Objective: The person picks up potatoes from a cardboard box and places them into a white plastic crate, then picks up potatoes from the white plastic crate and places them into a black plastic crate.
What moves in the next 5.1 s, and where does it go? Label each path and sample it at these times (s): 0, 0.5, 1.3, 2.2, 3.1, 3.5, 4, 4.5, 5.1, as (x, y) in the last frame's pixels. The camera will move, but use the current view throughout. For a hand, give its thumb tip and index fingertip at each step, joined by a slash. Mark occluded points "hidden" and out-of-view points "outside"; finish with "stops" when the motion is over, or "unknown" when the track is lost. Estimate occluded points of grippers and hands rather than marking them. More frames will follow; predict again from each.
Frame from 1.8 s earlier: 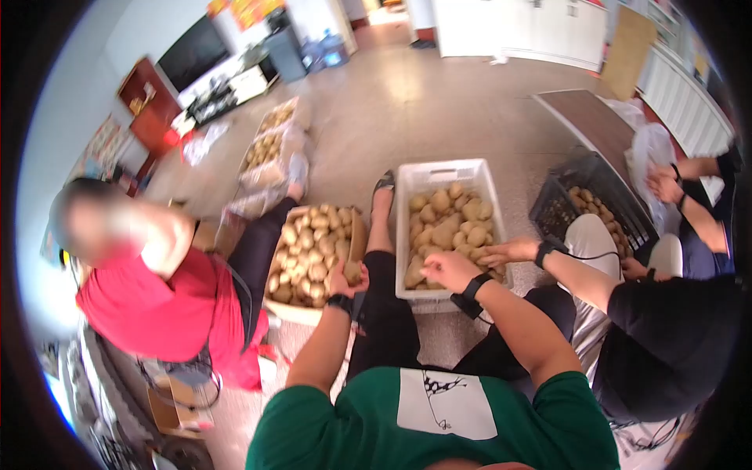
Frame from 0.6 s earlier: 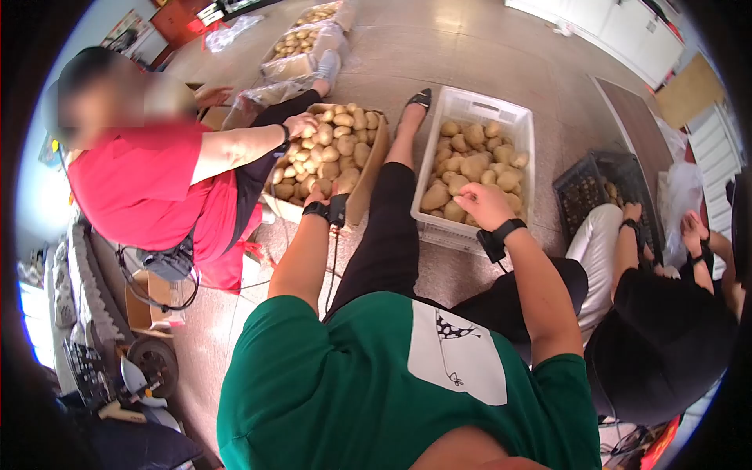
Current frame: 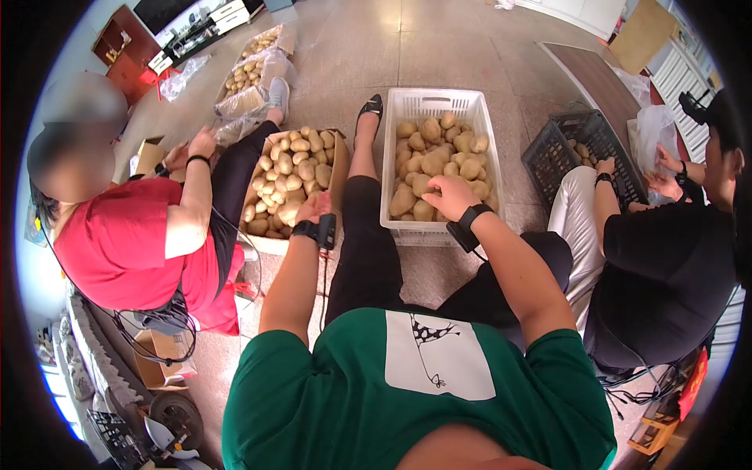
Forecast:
yellow-brown potato: hidden hidden hidden (414, 194) (318, 220) (308, 210) (287, 210) hidden hidden
left hand: (313, 196)/(321, 192) (387, 192)/(393, 194) (389, 197)/(395, 197) (402, 183)/(419, 189) (312, 203)/(323, 209) (298, 199)/(306, 204) (277, 199)/(286, 203) (266, 192)/(276, 194) (278, 197)/(280, 192)
right hand: (427, 196)/(433, 188) (452, 194)/(460, 174) (467, 194)/(468, 186) (419, 196)/(422, 185) (417, 197)/(419, 192) (417, 199)/(420, 193) (420, 200)/(424, 193) (422, 198)/(429, 197) (426, 200)/(435, 199)

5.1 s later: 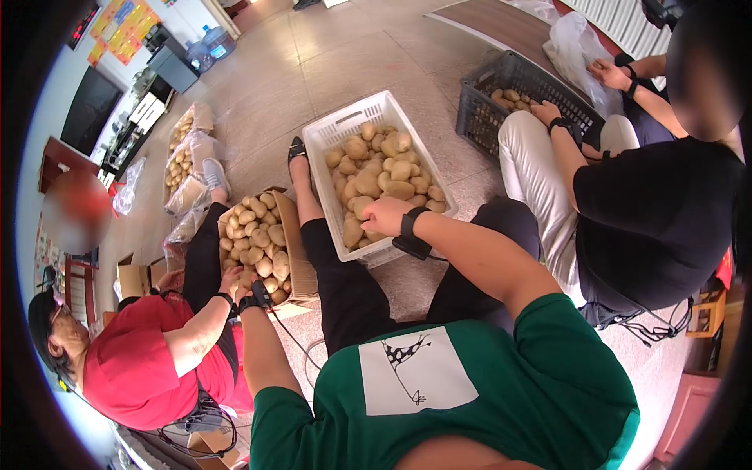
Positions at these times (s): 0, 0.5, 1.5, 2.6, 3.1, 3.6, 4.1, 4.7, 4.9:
yellow-brown potato: hidden hidden hidden hidden hidden (362, 210) (319, 249) hidden hidden
left hand: (247, 273)/(248, 267) (241, 267)/(248, 265) (318, 230)/(327, 229) (329, 232)/(337, 230) (337, 227)/(348, 224) (346, 220)/(363, 219) (309, 234)/(320, 236) (254, 279)/(265, 278) (248, 280)/(257, 277)
right hand: (365, 225)/(374, 220) (364, 226)/(374, 222) (393, 204)/(397, 189) (398, 196)/(398, 185) (404, 193)/(401, 187) (366, 217)/(360, 204) (357, 225)/(355, 217) (364, 222)/(365, 215) (366, 224)/(365, 218)

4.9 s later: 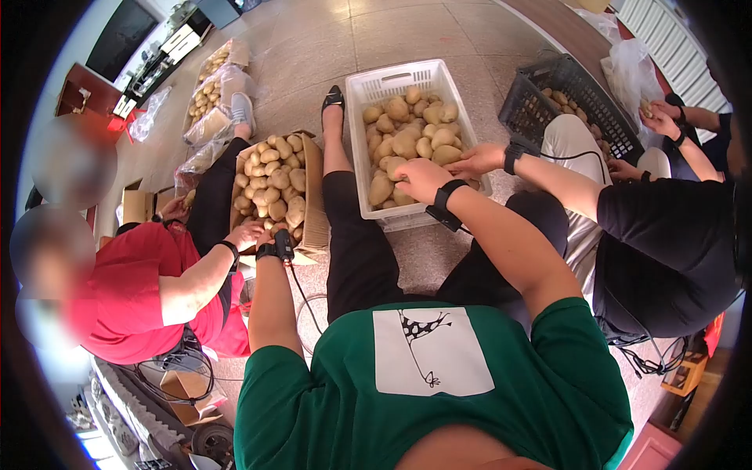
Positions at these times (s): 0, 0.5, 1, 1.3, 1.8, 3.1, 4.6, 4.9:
yellow-brown potato: hidden hidden hidden hidden hidden hidden (338, 199) (313, 216)
left hand: (258, 221)/(268, 220) (261, 225)/(271, 221) (263, 226)/(271, 220) (269, 220)/(275, 213) (332, 180)/(338, 178) (369, 189)/(375, 188) (328, 181)/(344, 188) (301, 199)/(316, 204)
right hand: (401, 184)/(401, 178) (409, 186)/(407, 180) (408, 184)/(410, 178) (410, 182)/(412, 178) (431, 168)/(432, 155) (434, 172)/(437, 156) (395, 185)/(397, 173) (396, 185)/(399, 175)

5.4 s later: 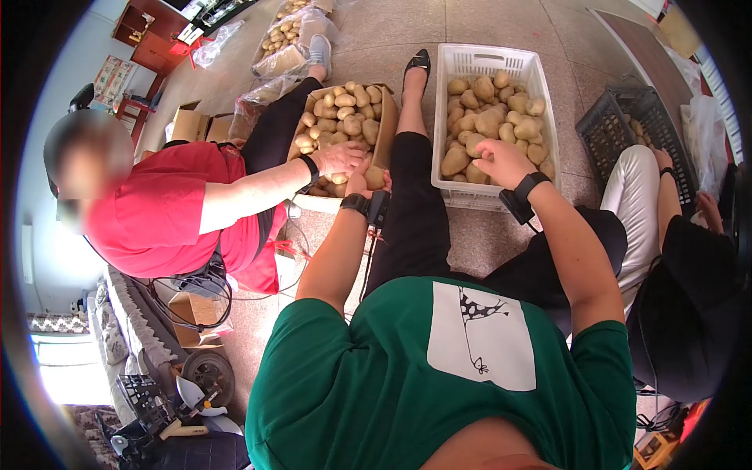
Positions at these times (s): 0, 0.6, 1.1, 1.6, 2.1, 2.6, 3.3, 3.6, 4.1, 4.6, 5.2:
yellow-brown potato: (375, 177) (366, 178) (355, 172) (354, 169) (353, 171) (355, 173) hidden hidden hidden hidden hidden
left hand: (365, 159)/(382, 168) (359, 161)/(376, 170) (343, 159)/(354, 166) (342, 160)/(349, 163) (343, 163)/(351, 166) (338, 170)/(345, 169) (351, 155)/(356, 153) (404, 139)/(408, 139) (433, 141)/(440, 143) (439, 146)/(444, 146) (438, 146)/(443, 146)
right hand: (480, 162)/(483, 154) (481, 163)/(485, 154) (482, 164)/(486, 154) (482, 164)/(485, 154) (481, 165)/(485, 155) (481, 169)/(484, 159) (485, 168)/(485, 157) (498, 163)/(501, 159) (530, 163)/(537, 153) stops

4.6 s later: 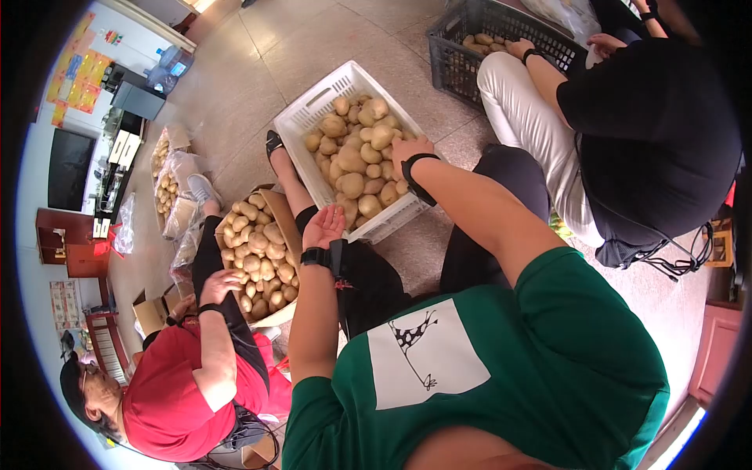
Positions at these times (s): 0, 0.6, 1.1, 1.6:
yellow-brown potato: hidden hidden (374, 170) (358, 215)
left hand: (322, 212)/(327, 207) (322, 213)/(326, 208) (328, 214)/(333, 209) (347, 201)/(359, 197)
right hand: (402, 160)/(403, 147) (401, 165)/(405, 147) (386, 176)/(386, 172) (355, 202)/(352, 195)

